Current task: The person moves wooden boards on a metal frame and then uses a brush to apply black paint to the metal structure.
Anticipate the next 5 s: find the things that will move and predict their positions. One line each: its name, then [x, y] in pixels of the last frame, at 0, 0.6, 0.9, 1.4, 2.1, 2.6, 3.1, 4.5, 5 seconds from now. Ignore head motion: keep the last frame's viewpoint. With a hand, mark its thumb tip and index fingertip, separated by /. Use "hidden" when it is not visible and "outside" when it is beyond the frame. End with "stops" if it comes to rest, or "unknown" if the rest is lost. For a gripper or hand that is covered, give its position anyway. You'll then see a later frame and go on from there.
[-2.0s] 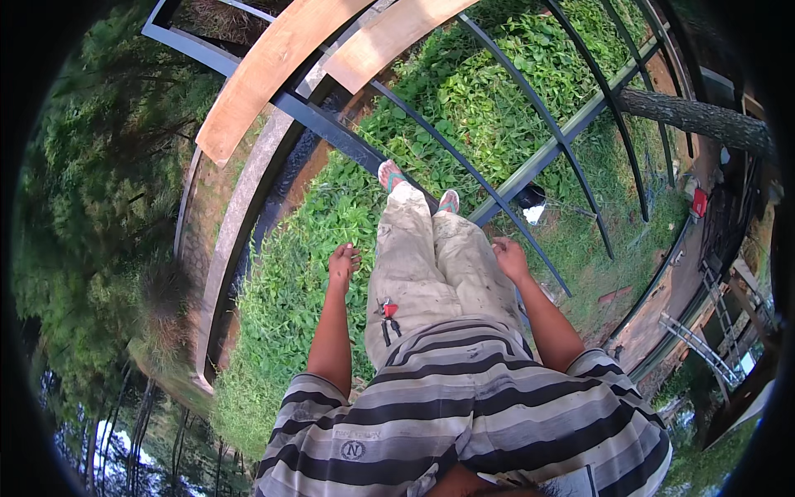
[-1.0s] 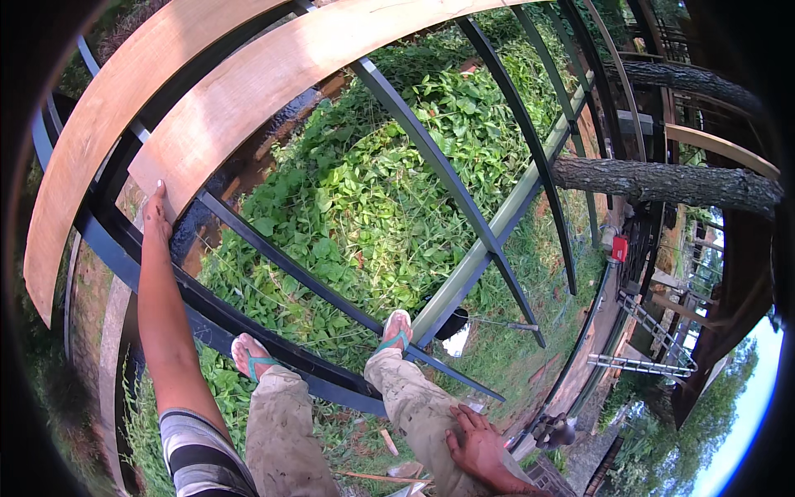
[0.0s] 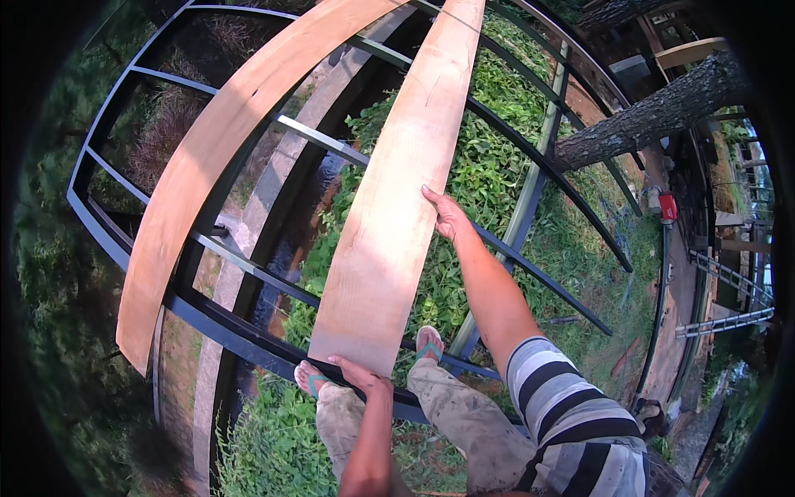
pale wooden board: [416, 147] [431, 172] [464, 199] [459, 210] [453, 212] [470, 164] stops
stack of long reddish wooden boards: [230, 114] [230, 114] [230, 114] [230, 114] [230, 114] [230, 114] [230, 114] [166, 238] [170, 220]
left hand: [327, 360]/[341, 350] [320, 361]/[333, 351] [370, 363]/[379, 357] [374, 344]/[384, 342] [373, 338]/[382, 342] [360, 381]/[366, 381] [246, 426]/[251, 427] [148, 335]/[159, 330] [147, 335]/[150, 331]
right hand: [423, 185]/[417, 188] [431, 214]/[427, 211] [477, 220]/[469, 224] [464, 354]/[473, 344] [431, 352]/[436, 341] [447, 404]/[452, 392] [458, 385]/[466, 353] [382, 395]/[399, 367] [382, 401]/[399, 374]

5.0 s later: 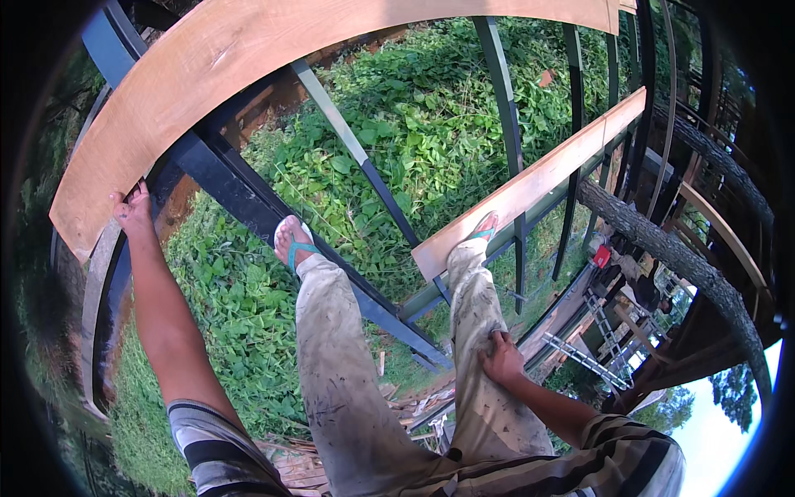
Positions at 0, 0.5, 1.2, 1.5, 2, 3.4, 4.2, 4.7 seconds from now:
stack of long reddish wooden boards: [292, 25] [428, 55] [510, 118] [531, 121] [520, 151] [566, 271] [577, 332] [603, 255]
left hand: [118, 185]/[122, 177] [191, 276]/[198, 262] [292, 374]/[293, 344] [278, 393]/[277, 363] [275, 416]/[263, 407] [225, 481]/[229, 445] unknown
right hand: [483, 355]/[496, 336] [481, 314]/[489, 300] [540, 126]/[509, 117] [542, 140]/[518, 130] [503, 185]/[497, 186] [515, 355]/[502, 340] [558, 339]/[546, 329] [574, 280]/[565, 273]

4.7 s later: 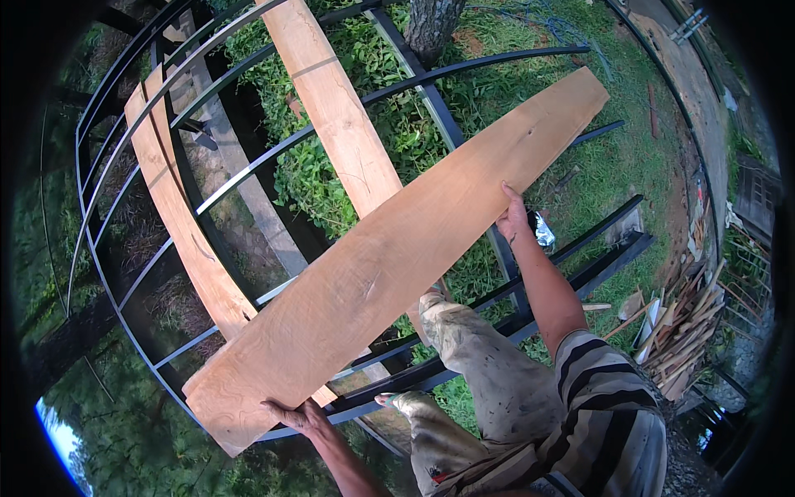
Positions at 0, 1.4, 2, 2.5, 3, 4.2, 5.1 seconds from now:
stack of long reddish wooden boards: [404, 248] [371, 171] stops
left hand: [262, 404]/[266, 382] [394, 378]/[396, 378] [432, 379]/[427, 369] [428, 397]/[430, 392] [457, 318]/[455, 309] [475, 358]/[478, 343] [439, 402]/[441, 391]
right hand: [503, 182]/[498, 182] [475, 353]/[468, 338] [463, 323]/[452, 292] [461, 317]/[446, 301] [464, 283]/[447, 274] [459, 314]/[442, 297] [409, 347]/[398, 325]

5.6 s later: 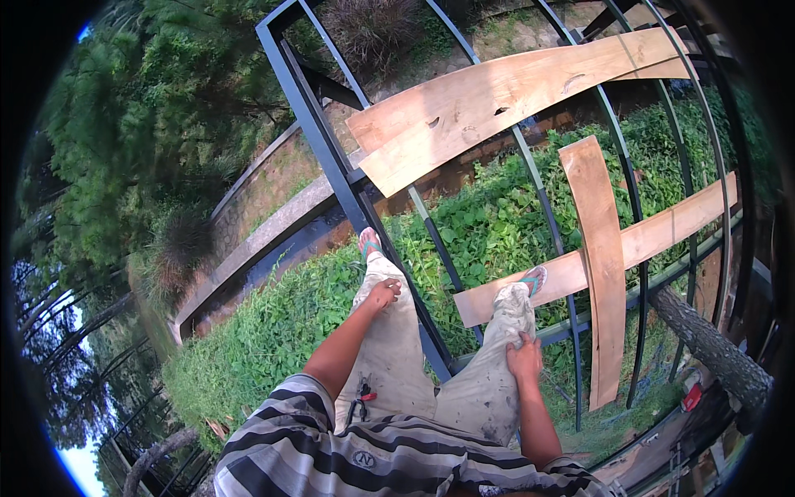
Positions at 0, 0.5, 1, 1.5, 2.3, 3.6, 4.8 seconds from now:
pair of knotty wooden boards: [522, 89] [522, 89] [495, 126] [544, 190] [529, 152] [519, 142] [581, 190]
left hand: [401, 281]/[401, 283] [349, 154]/[349, 157] [342, 135]/[360, 140] [372, 225]/[402, 226] [386, 215]/[391, 218] [330, 254]/[347, 252] [400, 347]/[420, 357]
right hand: [511, 345]/[524, 333] [479, 297]/[487, 287] [438, 157]/[436, 162] [484, 232]/[487, 241] [478, 241]/[477, 247] [509, 157]/[527, 170] [521, 301]/[541, 294]

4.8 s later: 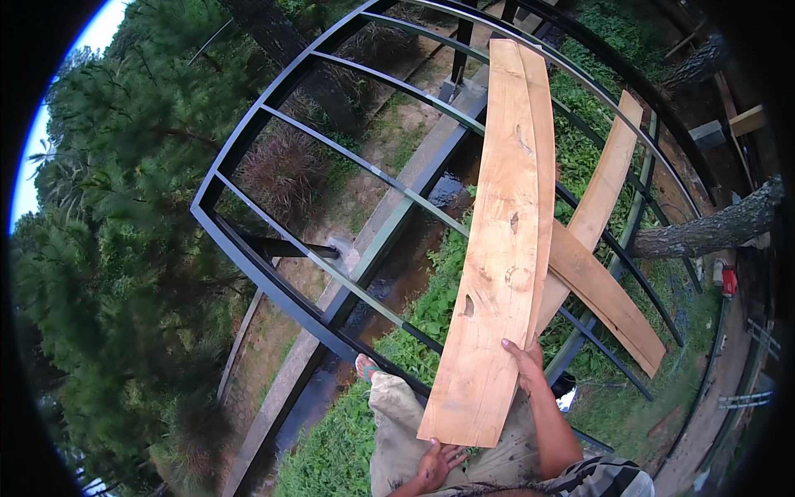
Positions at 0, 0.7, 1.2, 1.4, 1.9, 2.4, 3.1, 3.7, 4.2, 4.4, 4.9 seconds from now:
pair of knotty wooden boards: [512, 224] [566, 226] [584, 234] [594, 236] [610, 244] [606, 255] [604, 258] [598, 269] [596, 265] [586, 269] [584, 301]
left hand: [429, 436]/[453, 436] [528, 413]/[538, 421] [565, 418]/[559, 426] [585, 423]/[571, 427] [615, 399]/[599, 413] [603, 224]/[589, 230] [602, 332]/[591, 334] [593, 348]/[577, 346] [584, 225]/[572, 241] [578, 215]/[569, 227] [584, 281]/[571, 287]
right hand: [506, 343]/[522, 327] [585, 349]/[597, 334] [610, 339]/[608, 349] [621, 338]/[611, 353] [621, 353]/[606, 366] [617, 360]/[602, 375] [617, 404]/[600, 410] [615, 329]/[597, 344] [612, 328]/[597, 346] [605, 331]/[591, 353] [599, 389]/[588, 403]

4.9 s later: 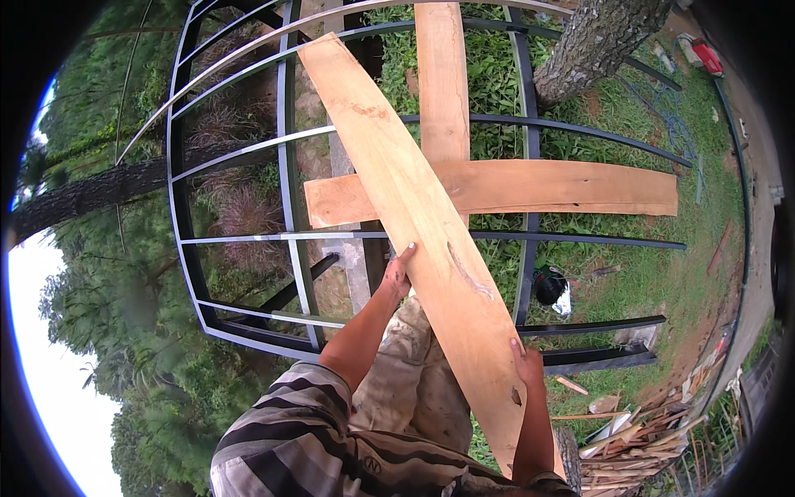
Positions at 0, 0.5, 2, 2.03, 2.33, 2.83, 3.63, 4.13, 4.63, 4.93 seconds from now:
pair of knotty wooden boards: [441, 255] [448, 313] [465, 392] [466, 390] [493, 331] [531, 175] [530, 151] [550, 181] stops
left hand: [416, 244]/[421, 246] [429, 324]/[438, 326] [419, 312]/[411, 308] [421, 310]/[414, 305] [453, 285]/[449, 283] [496, 143]/[496, 151] [494, 101]/[488, 107] [433, 250]/[429, 250] [408, 327]/[415, 312] [401, 299]/[405, 286]
right hand: [514, 341]/[520, 350] [544, 404]/[544, 416] [515, 416]/[515, 419] [513, 416]/[513, 419] [521, 402]/[512, 409] [541, 274]/[531, 288] [539, 194]/[539, 203] [481, 297]/[490, 296] [437, 341]/[438, 328] [440, 364]/[438, 350]

